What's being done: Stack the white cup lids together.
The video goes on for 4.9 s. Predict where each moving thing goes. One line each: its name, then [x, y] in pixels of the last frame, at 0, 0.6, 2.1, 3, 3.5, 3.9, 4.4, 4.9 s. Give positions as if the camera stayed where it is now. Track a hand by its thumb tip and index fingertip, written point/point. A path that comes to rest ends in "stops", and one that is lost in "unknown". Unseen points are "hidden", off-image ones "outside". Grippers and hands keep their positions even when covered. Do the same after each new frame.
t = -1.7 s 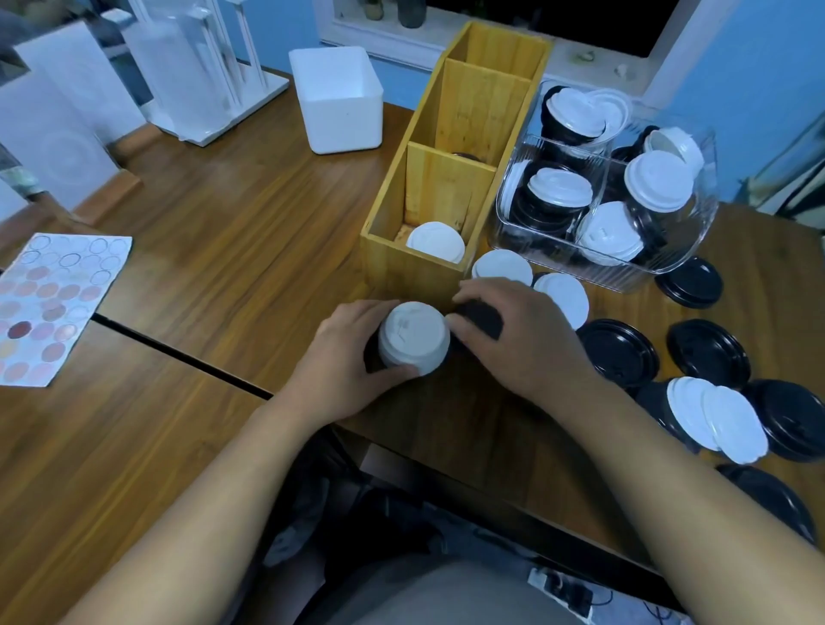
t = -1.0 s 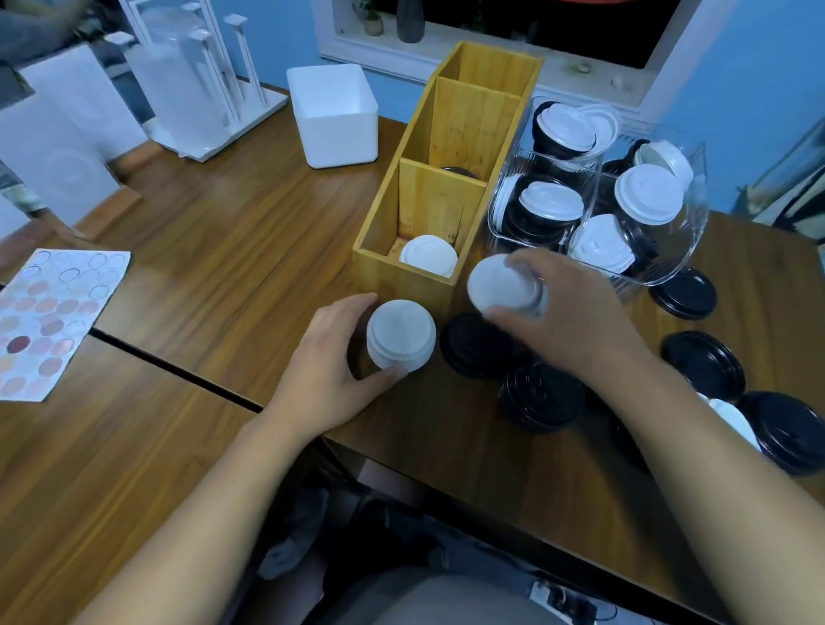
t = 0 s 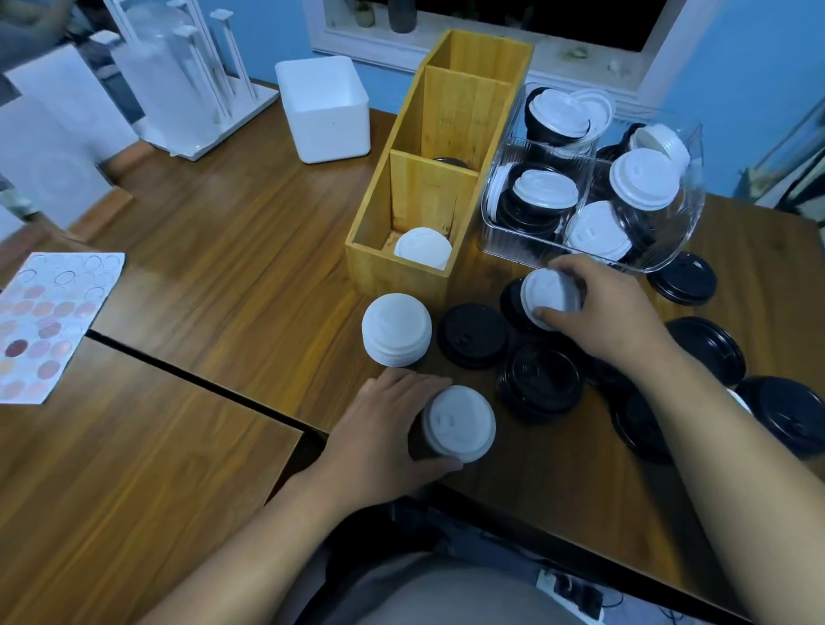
stack of white cup lids: [396, 330] [396, 330] [396, 330] [396, 330] [396, 330] [396, 330] [375, 340] [410, 330]
white cup lid: [459, 423] [453, 435] [411, 346] hidden hidden hidden hidden hidden
white cup lid: [550, 298] [466, 432] [419, 340] [409, 339] [414, 326] [414, 333] [407, 326] [410, 323]
left hand: [464, 464]/[450, 378] [460, 471]/[453, 374] [421, 388]/[392, 322] [426, 372]/[399, 318] [422, 363]/[395, 310] [418, 364]/[392, 311] [420, 362]/[393, 308] [418, 358]/[393, 304]
right hand: [533, 314]/[549, 267] [466, 467]/[447, 408] [413, 372]/[406, 311] [394, 361]/[393, 305] [401, 342]/[411, 301] [407, 354]/[415, 315] [397, 349]/[399, 311] [473, 392]/[467, 364]

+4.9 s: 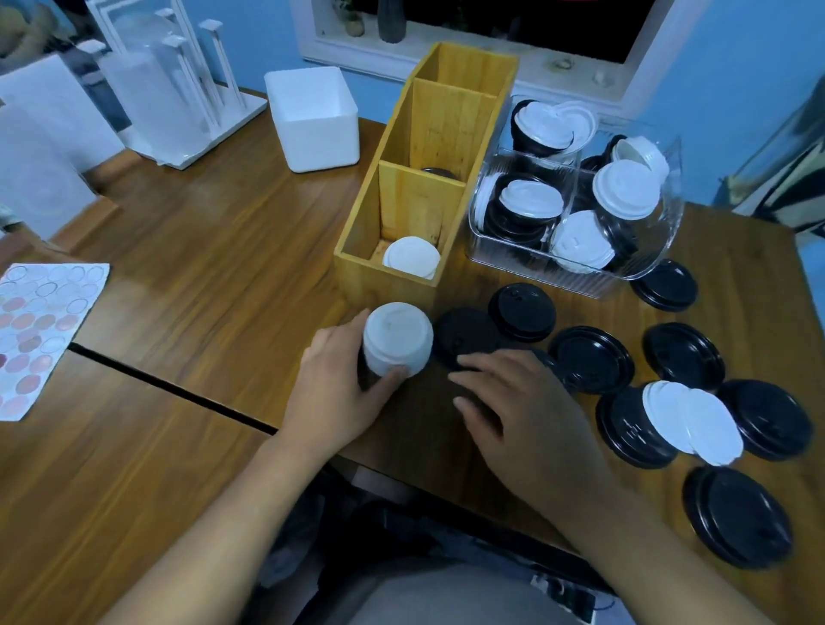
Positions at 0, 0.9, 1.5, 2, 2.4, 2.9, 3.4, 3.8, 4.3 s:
stack of white cup lids: [397, 341] [452, 361] [452, 397] [435, 410] [436, 406] [439, 400] [445, 403] [451, 402] [440, 402]
white cup lid: [398, 332] [429, 352] [440, 389] hidden hidden hidden hidden hidden hidden
white cup lid: [710, 427] [713, 421] [649, 397] [456, 402] [443, 398] [444, 392] [451, 394] [457, 393] hidden
white cup lid: [666, 412] [666, 412] [666, 412] [666, 412] [666, 412] [666, 412] [666, 412] [653, 405] [490, 394]
left hand: [407, 367]/[381, 314] [449, 379]/[433, 332] [454, 439]/[438, 342] [461, 448]/[439, 338] [463, 450]/[435, 334] [465, 451]/[436, 334] [465, 454]/[452, 357] [465, 451]/[452, 355] [462, 446]/[455, 358]
right hand: [462, 401]/[455, 373] [660, 432]/[680, 378] [588, 422]/[611, 351] [443, 442]/[427, 351] [443, 434]/[418, 360] [419, 424]/[448, 355] [476, 404]/[478, 342] [621, 414]/[646, 371] [493, 432]/[464, 350]

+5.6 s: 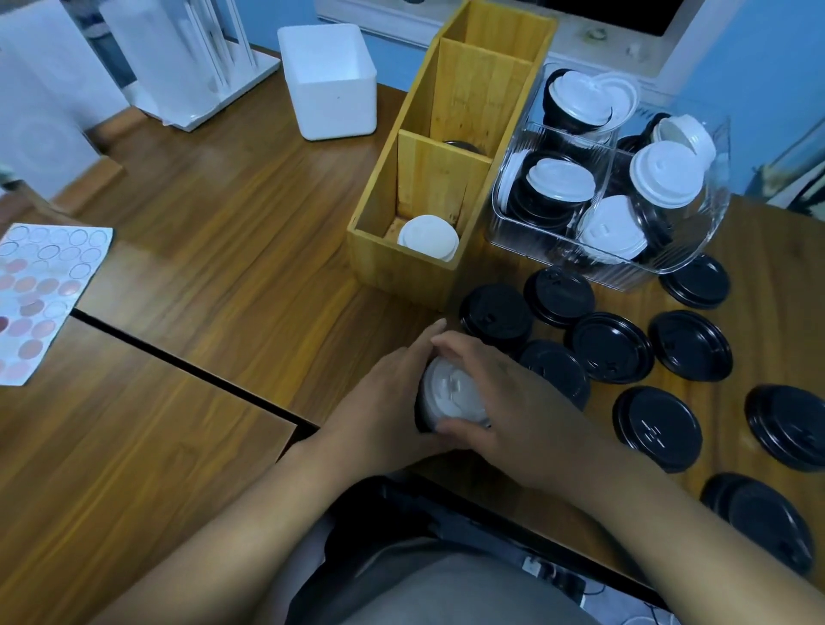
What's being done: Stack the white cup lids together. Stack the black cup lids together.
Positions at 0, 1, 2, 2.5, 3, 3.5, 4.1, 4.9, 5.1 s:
stack of white cup lids: [446, 397] [367, 306] stops
white cup lid: [458, 393] [366, 294] stops
black cup lid: [495, 316] [495, 316] [471, 440] [499, 421] [534, 459] [518, 463] hidden hidden hidden
black cup lid: [657, 428] [665, 417] [609, 486] [608, 471] [596, 472] [592, 474] [614, 479] [670, 492] [673, 491]
left hand: [472, 443]/[449, 317] [446, 391]/[448, 346] [466, 482]/[472, 428] [488, 465]/[490, 374] [567, 513]/[553, 413] [557, 511]/[553, 418] [580, 518]/[568, 424] [632, 527]/[615, 430] [640, 527]/[624, 433]
right hand: [433, 424]/[433, 336] [626, 421]/[639, 388] [590, 531]/[603, 443] [577, 497]/[603, 418] [552, 493]/[589, 420] [545, 494]/[580, 421] [659, 516]/[691, 452] [723, 568]/[746, 476] [722, 536]/[777, 455]

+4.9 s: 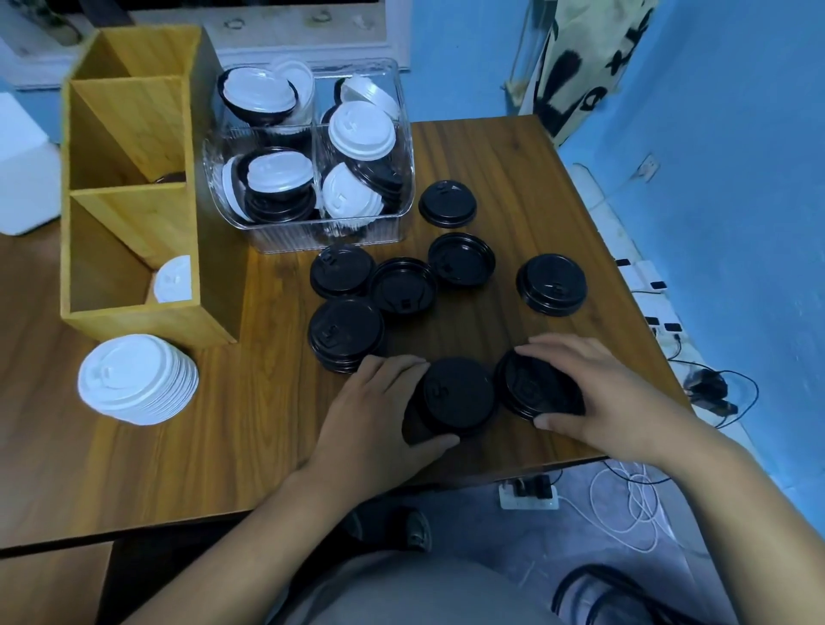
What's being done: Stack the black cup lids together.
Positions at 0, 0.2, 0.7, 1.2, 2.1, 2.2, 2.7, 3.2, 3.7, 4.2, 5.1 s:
black cup lid: [538, 384] [524, 369] [460, 390] [458, 393] [450, 393] [450, 391] [451, 390] hidden hidden hidden hidden
black cup lid: [552, 283] [552, 283] [552, 283] [552, 283] [546, 285] [547, 289] [515, 342] [465, 385] [462, 387] [460, 389] [436, 386]
black cup lid: [402, 286] [402, 286] [402, 286] [402, 286] [402, 286] [402, 286] [402, 286] [402, 286] [402, 286] [402, 286] [435, 295]
left hand: [458, 435]/[424, 363] [462, 432]/[430, 362] [462, 436]/[431, 361] [459, 439]/[429, 355] [461, 433]/[430, 352] [462, 432]/[428, 351] [463, 431]/[428, 352] [461, 435]/[425, 342] [464, 441]/[428, 353] [460, 435]/[428, 342] [440, 428]/[409, 342]
right hand: [533, 424]/[518, 345] [503, 405]/[520, 319] [444, 415]/[460, 340] [445, 430]/[448, 350] [543, 318]/[531, 261] [546, 330]/[531, 270] [507, 368]/[508, 304] [468, 422]/[453, 349] [452, 429]/[442, 368] [447, 433]/[432, 379] [412, 332]/[412, 255]

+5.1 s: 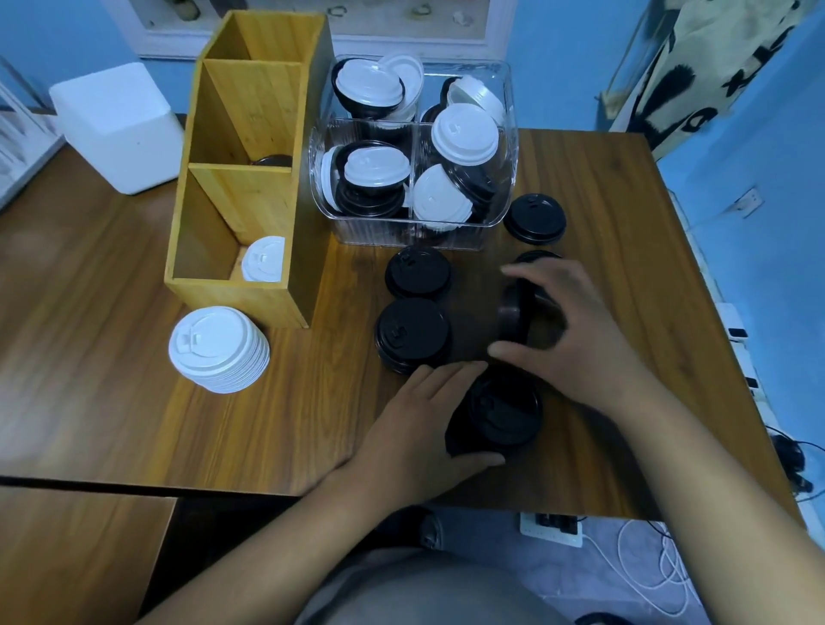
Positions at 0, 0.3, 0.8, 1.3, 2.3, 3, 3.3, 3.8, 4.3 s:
black cup lid: [516, 316] [587, 385] [597, 384] [503, 400] [505, 400] [505, 400] hidden hidden hidden
black cup lid: [541, 273] [541, 273] [541, 273] [541, 273] [555, 289] [579, 373] [512, 389] [510, 406] [498, 402]
right hand: [490, 352]/[503, 272] [554, 415]/[610, 371] [584, 410]/[585, 346] [477, 439]/[501, 360] [528, 306]/[550, 244] [561, 400]/[566, 335] [481, 414]/[514, 348] [501, 438]/[493, 364] [477, 439]/[475, 364]

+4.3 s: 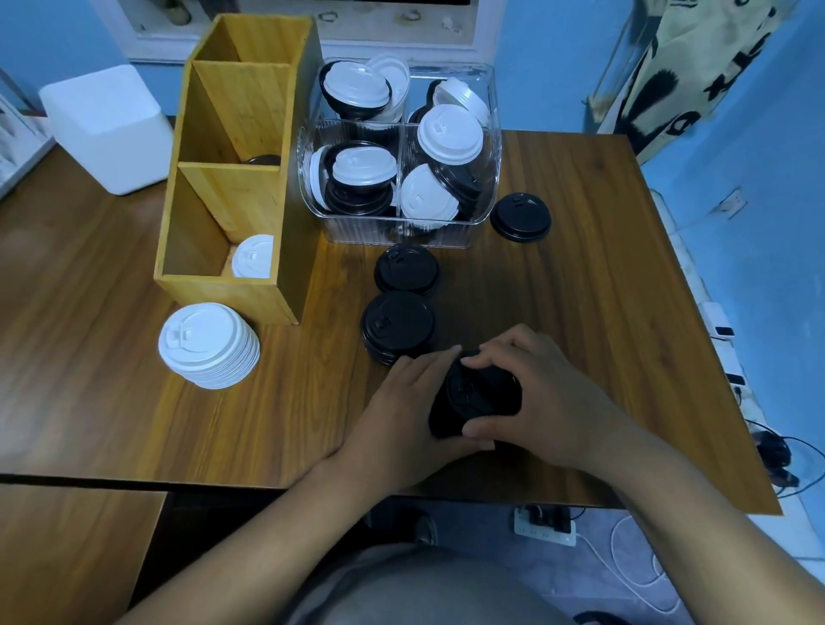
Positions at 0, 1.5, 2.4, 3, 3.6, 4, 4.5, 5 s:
black cup lid: [483, 393] [459, 394] hidden hidden hidden hidden hidden hidden
black cup lid: [407, 269] [455, 308] [448, 391] [459, 390] [461, 388] hidden hidden hidden
black cup lid: [521, 216] [521, 216] [521, 216] [520, 216] [534, 228] [477, 392] [468, 394] [467, 395]
left hand: [496, 445]/[459, 346] [471, 448]/[437, 347] [467, 451]/[442, 363] [473, 444]/[439, 350] [474, 446]/[442, 351] [472, 449]/[444, 351] [470, 449]/[444, 356] [467, 450]/[432, 337]
right hand: [463, 429]/[461, 357] [445, 341]/[456, 289] [453, 435]/[428, 345] [518, 242]/[530, 207] [515, 246]/[541, 214] [475, 440]/[458, 375] [445, 427]/[437, 354] [451, 433]/[425, 360]

